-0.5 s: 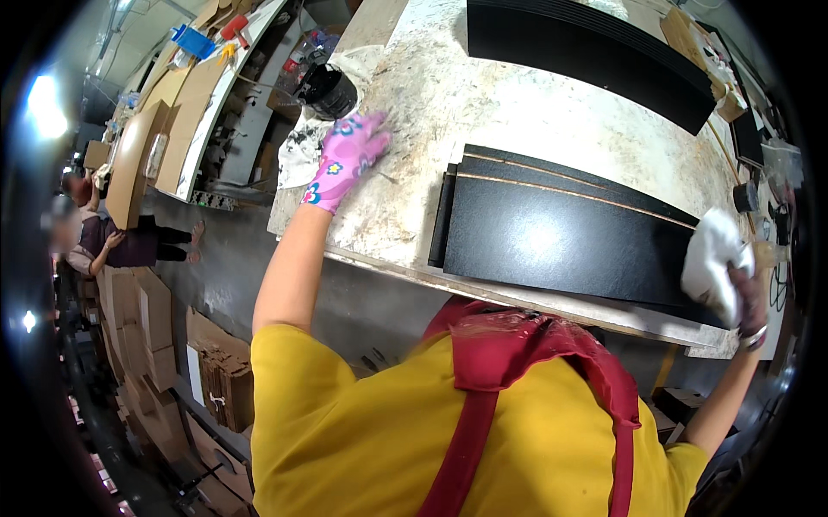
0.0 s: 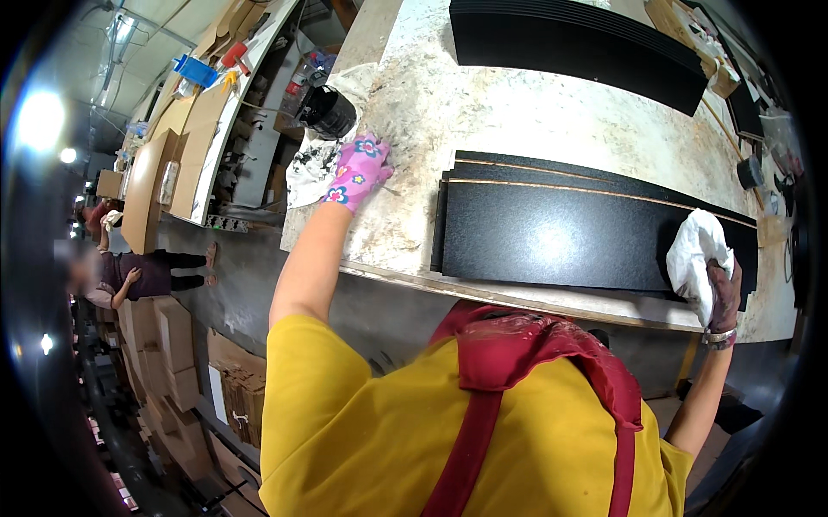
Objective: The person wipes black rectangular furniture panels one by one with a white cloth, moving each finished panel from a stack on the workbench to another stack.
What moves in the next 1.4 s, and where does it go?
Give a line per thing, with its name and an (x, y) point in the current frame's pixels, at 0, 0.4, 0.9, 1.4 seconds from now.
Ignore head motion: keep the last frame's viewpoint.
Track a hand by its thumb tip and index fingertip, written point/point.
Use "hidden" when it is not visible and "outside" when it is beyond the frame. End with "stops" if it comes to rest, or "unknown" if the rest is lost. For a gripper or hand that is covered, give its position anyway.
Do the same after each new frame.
left hand: (387, 171)/(387, 145) (393, 149)/(386, 126) (441, 267)/(441, 231) (524, 172)/(522, 151)
right hand: (713, 269)/(712, 248) (712, 266)/(713, 242) (708, 267)/(709, 245) (695, 271)/(700, 245)

